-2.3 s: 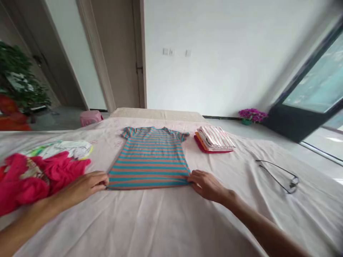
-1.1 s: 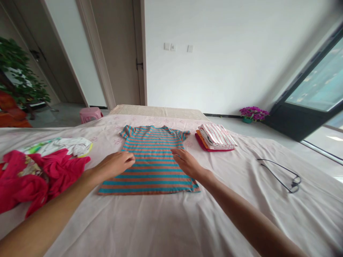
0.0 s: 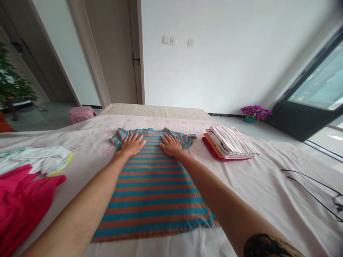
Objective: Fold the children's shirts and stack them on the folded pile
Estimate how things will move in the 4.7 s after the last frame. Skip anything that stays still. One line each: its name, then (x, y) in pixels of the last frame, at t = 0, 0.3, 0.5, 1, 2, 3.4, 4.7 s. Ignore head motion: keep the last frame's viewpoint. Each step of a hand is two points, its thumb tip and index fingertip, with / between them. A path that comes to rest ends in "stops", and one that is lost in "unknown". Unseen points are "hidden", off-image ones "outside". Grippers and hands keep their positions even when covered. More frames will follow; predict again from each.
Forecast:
left hand: (144, 141)/(142, 135) (124, 137)/(119, 133) (115, 138)/(109, 137) (141, 165)/(136, 153) (99, 248)/(106, 237) (109, 235)/(115, 236) (102, 252)/(106, 256)
right hand: (159, 143)/(162, 136) (176, 138)/(179, 133) (183, 137)/(187, 134) (156, 167)/(160, 153) (186, 227)/(183, 225) (180, 234)/(179, 233) (185, 246)/(180, 248)

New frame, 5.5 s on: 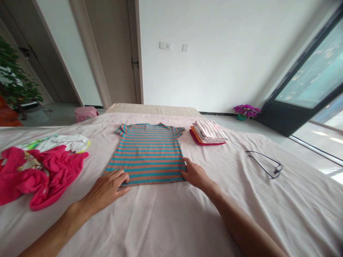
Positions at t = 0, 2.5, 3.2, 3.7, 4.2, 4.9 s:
right hand: (185, 172)/(182, 160) (176, 122)/(178, 116) (187, 154)/(190, 147) (190, 163)/(189, 155) (197, 166)/(195, 158) (119, 155)/(122, 150)

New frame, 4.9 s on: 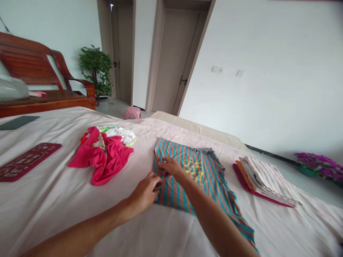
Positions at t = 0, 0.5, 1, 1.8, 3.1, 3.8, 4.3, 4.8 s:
teal and orange striped T-shirt: (186, 176) (186, 175) (181, 178) (184, 180) (183, 179) stops
left hand: (155, 191)/(164, 185) (145, 189)/(155, 185) (166, 163)/(166, 157) (168, 165)/(166, 155) (169, 165)/(168, 156) (172, 153)/(169, 146) stops
right hand: (159, 165)/(160, 159) (160, 165)/(158, 159) (180, 169)/(183, 159) (225, 172)/(226, 173) (209, 171)/(213, 165) (209, 161)/(210, 157) (200, 150)/(202, 143) (213, 157)/(218, 155)

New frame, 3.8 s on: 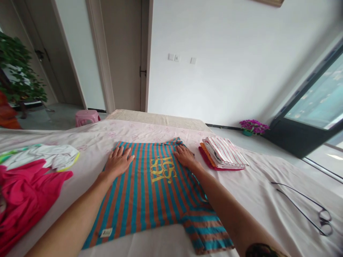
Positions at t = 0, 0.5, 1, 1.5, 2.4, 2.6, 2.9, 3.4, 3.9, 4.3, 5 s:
teal and orange striped T-shirt: (150, 182) (149, 182) (150, 182) (150, 182) (150, 181) (149, 185) (152, 195) (151, 192) (148, 188) (148, 187) (150, 189)
left hand: (133, 157)/(130, 149) (132, 156)/(129, 149) (132, 156)/(128, 148) (136, 158)/(130, 150) (124, 186)/(123, 173) (142, 202)/(147, 189) outside/(205, 250) outside (229, 244)/(223, 215) (230, 250)/(226, 221) outside
right hand: (175, 152)/(176, 147) (166, 143)/(167, 134) (179, 146)/(184, 142) (170, 161)/(175, 151) (219, 204)/(217, 195) (227, 237)/(222, 209) (232, 250)/(218, 219) (223, 198)/(214, 189) (205, 182)/(204, 182) (202, 179)/(205, 177) (216, 219)/(211, 216)

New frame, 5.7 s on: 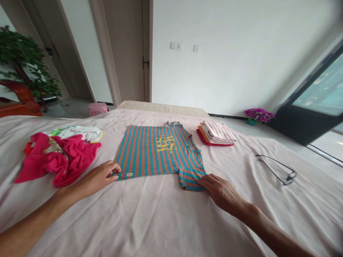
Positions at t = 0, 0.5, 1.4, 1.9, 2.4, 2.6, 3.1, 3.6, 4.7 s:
teal and orange striped T-shirt: (155, 150) (156, 150) (156, 144) (156, 142) (154, 152) (155, 152) (155, 151) (154, 152) (154, 154)
right hand: (207, 187)/(197, 185) (208, 184)/(196, 182) (191, 138)/(192, 134) (201, 151)/(197, 143) (205, 159)/(201, 152) (189, 153)/(182, 150) (185, 150)/(182, 146) (192, 149)/(193, 150) (193, 154)/(193, 147)

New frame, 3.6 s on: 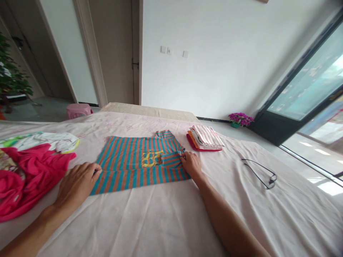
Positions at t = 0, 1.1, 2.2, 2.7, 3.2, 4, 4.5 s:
teal and orange striped T-shirt: (141, 161) (141, 163) (141, 160) (142, 161) (141, 165) (141, 166) (140, 169)
left hand: (99, 171)/(99, 171) (178, 164)/(177, 157) (147, 175)/(151, 161) (120, 166)/(119, 155) (126, 145)/(126, 138) (116, 137)/(115, 137) (103, 155)/(107, 155)
right hand: (182, 157)/(183, 157) (183, 162)/(183, 154) (171, 162)/(172, 152) (168, 163)/(166, 154) (157, 142)/(156, 136) (170, 131)/(170, 131) (184, 157)/(178, 155)

